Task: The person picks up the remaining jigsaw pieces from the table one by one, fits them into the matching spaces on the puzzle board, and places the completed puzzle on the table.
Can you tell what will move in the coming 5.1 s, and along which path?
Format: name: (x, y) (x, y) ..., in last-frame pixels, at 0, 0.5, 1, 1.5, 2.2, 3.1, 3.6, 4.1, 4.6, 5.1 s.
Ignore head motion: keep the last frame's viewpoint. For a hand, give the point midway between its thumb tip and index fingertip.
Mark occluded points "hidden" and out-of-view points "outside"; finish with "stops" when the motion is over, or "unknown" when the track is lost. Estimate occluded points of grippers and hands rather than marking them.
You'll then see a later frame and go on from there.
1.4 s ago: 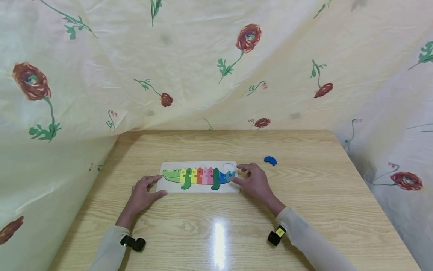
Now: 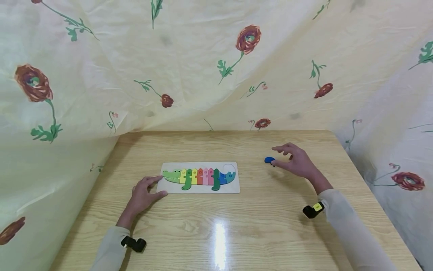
dark blue crocodile tail puzzle piece: (269, 160) (269, 160) (269, 160) (269, 160) (270, 160) (272, 160) (273, 158) (270, 155) (261, 154) (250, 157)
right hand: (279, 156) (283, 158) (279, 161) (280, 161) (279, 162) (280, 162) (280, 161) (278, 159) (269, 158) (257, 161)

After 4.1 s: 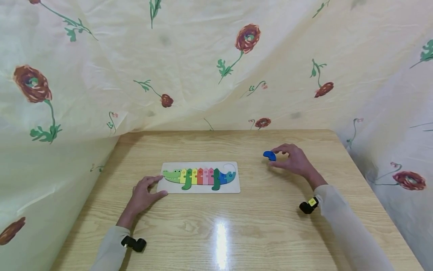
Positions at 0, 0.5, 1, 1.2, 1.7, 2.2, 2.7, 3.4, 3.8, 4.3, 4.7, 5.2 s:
dark blue crocodile tail puzzle piece: (270, 155) (261, 154) (250, 157) (245, 158) (237, 159) (233, 161) (230, 163) (230, 165) stops
right hand: (278, 158) (269, 158) (257, 161) (253, 162) (245, 162) (240, 164) (237, 167) stops

